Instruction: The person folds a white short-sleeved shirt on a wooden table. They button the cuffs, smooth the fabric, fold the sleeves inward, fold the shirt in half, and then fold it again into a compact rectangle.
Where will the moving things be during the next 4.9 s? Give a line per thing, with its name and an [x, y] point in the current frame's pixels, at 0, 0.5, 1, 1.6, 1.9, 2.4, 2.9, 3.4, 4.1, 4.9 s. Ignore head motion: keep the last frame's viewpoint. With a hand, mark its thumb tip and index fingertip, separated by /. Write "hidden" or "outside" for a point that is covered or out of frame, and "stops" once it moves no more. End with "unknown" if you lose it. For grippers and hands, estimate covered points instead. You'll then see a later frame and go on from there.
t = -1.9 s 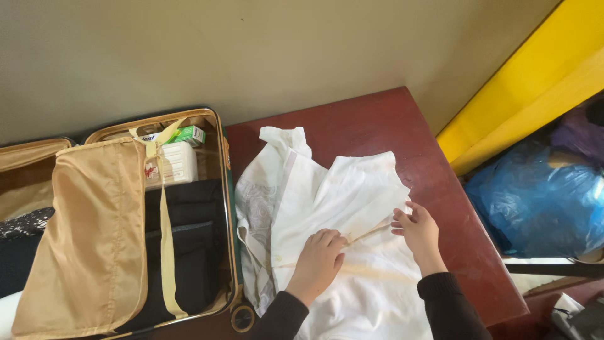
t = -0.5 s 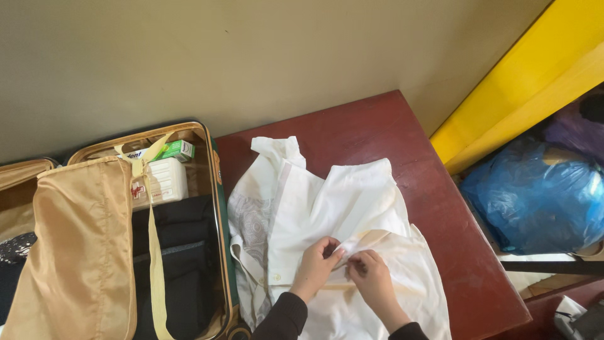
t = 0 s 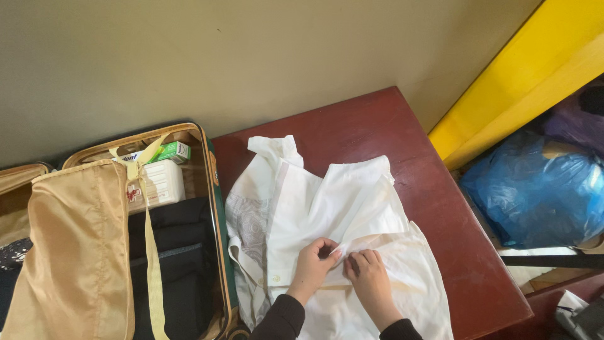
white short-sleeved shirt with grey stripes: [335, 242] [335, 243] [333, 242] [334, 242] [334, 241] [335, 242] [338, 243] [337, 245] [377, 242] [372, 239]
left hand: [340, 252]/[337, 251] [342, 258]/[344, 251] [341, 259]/[342, 252] [341, 253]/[343, 254] [344, 256]/[345, 252] [343, 257]/[344, 256] [337, 289]/[345, 268] [322, 294]/[326, 268] [295, 284]/[283, 261] [300, 299]/[291, 287]
right hand: [347, 264]/[352, 256] [347, 267]/[349, 258] [348, 263]/[348, 248] [354, 263]/[351, 255] [354, 261]/[354, 254] [357, 264]/[349, 253] [383, 268]/[385, 255] [374, 267]/[380, 240] [442, 246]/[447, 222] [448, 237]/[456, 216]

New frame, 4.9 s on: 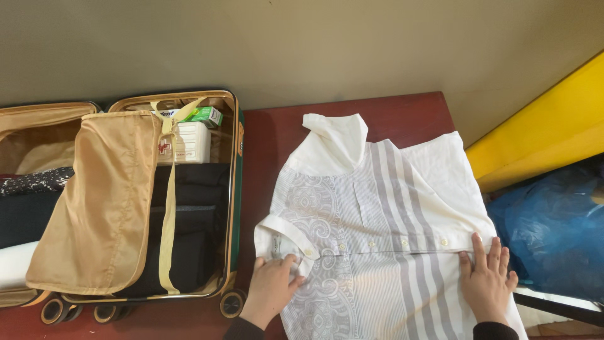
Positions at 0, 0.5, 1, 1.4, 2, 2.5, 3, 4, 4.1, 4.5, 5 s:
white short-sleeved shirt with grey stripes: [382, 238] [381, 239] [377, 239] [382, 244] [386, 243] [376, 232] [375, 220] [374, 230] [378, 230] [377, 232] [372, 229]
left hand: [300, 277]/[293, 265] [297, 273]/[297, 255] [330, 316]/[327, 280] [340, 329]/[334, 293] [312, 250]/[303, 255] [304, 238]/[297, 213] [313, 251]/[318, 221] [320, 301]/[310, 270] [344, 318]/[340, 286] [299, 302]/[286, 276] [297, 283]/[292, 258]
right hand: [462, 254]/[476, 234] [416, 275]/[425, 251] [478, 283]/[500, 262] [397, 309]/[410, 276] [444, 250]/[438, 225] [401, 224]/[417, 204] [344, 257]/[339, 234] [486, 286]/[511, 267] [409, 294]/[426, 267] [489, 287]/[511, 269] [465, 277]/[486, 255]

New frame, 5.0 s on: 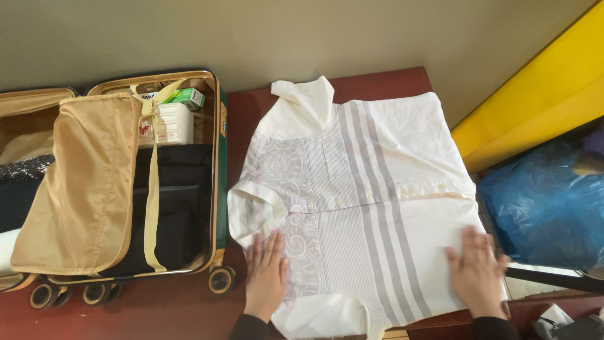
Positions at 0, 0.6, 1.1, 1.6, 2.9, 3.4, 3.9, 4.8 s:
left hand: [284, 259]/[279, 234] [256, 248]/[255, 243] [259, 265]/[256, 261] [269, 283]/[259, 261] [309, 260]/[304, 231] [308, 260]/[301, 230] [308, 262]/[302, 232] [318, 282]/[315, 253]
right hand: [450, 246]/[471, 224] [442, 241]/[463, 221] [443, 242]/[464, 224] [441, 243]/[460, 225] [442, 226]/[468, 207] [429, 226]/[446, 201] [411, 256]/[431, 228] [332, 290]/[334, 260]

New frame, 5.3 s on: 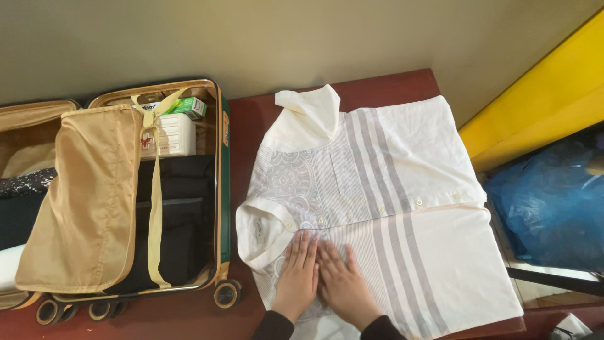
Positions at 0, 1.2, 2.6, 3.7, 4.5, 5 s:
white short-sleeved shirt with grey stripes: [368, 215] [371, 216] [379, 223] [375, 220] [374, 214] [370, 213]
left hand: [316, 264]/[312, 237] [308, 261]/[308, 235] [310, 291]/[302, 263] [280, 300]/[273, 273] [278, 296]/[267, 270] [283, 301]/[272, 271]
right hand: [324, 277]/[328, 246] [333, 267]/[336, 238] [470, 283]/[501, 262] [443, 251]/[467, 230] [314, 264]/[329, 234] [389, 236]/[412, 214]

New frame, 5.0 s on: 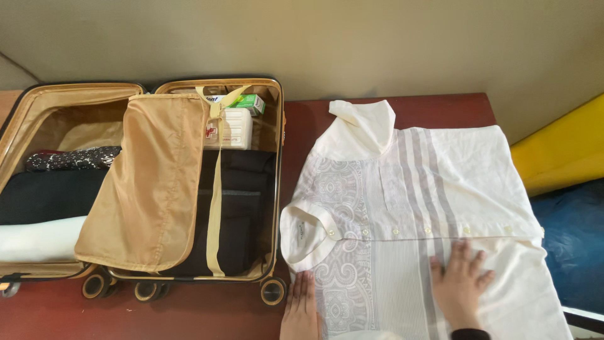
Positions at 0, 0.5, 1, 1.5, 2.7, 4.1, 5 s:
left hand: [316, 308]/[309, 277] [335, 292]/[333, 264] [365, 309]/[366, 278] [359, 312]/[360, 281] [333, 324]/[319, 273] [338, 317]/[332, 275] [349, 321]/[343, 283]
right hand: [431, 257]/[457, 238] [504, 279]/[530, 263] [497, 310]/[520, 285] [475, 320]/[498, 292] [444, 284]/[466, 264] [389, 305]/[402, 277] [512, 314]/[533, 294]

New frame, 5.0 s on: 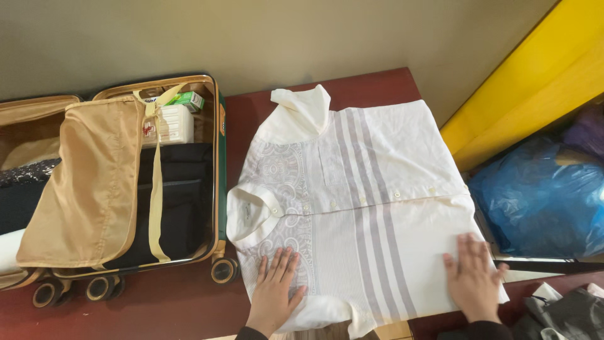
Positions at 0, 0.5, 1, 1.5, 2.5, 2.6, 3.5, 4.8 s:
left hand: [304, 287]/[294, 253] [307, 253]/[300, 224] [310, 251]/[301, 222] [309, 252]/[300, 223] [274, 327]/[299, 302] [275, 326]/[300, 302] [242, 287]/[246, 277] [284, 228]/[273, 202]
right hand: [447, 254]/[463, 234] [359, 253]/[362, 229] [331, 250]/[335, 223] [330, 272]/[334, 243] [444, 260]/[470, 240] [386, 276]/[401, 245] [435, 292]/[423, 254] [515, 293]/[506, 270]

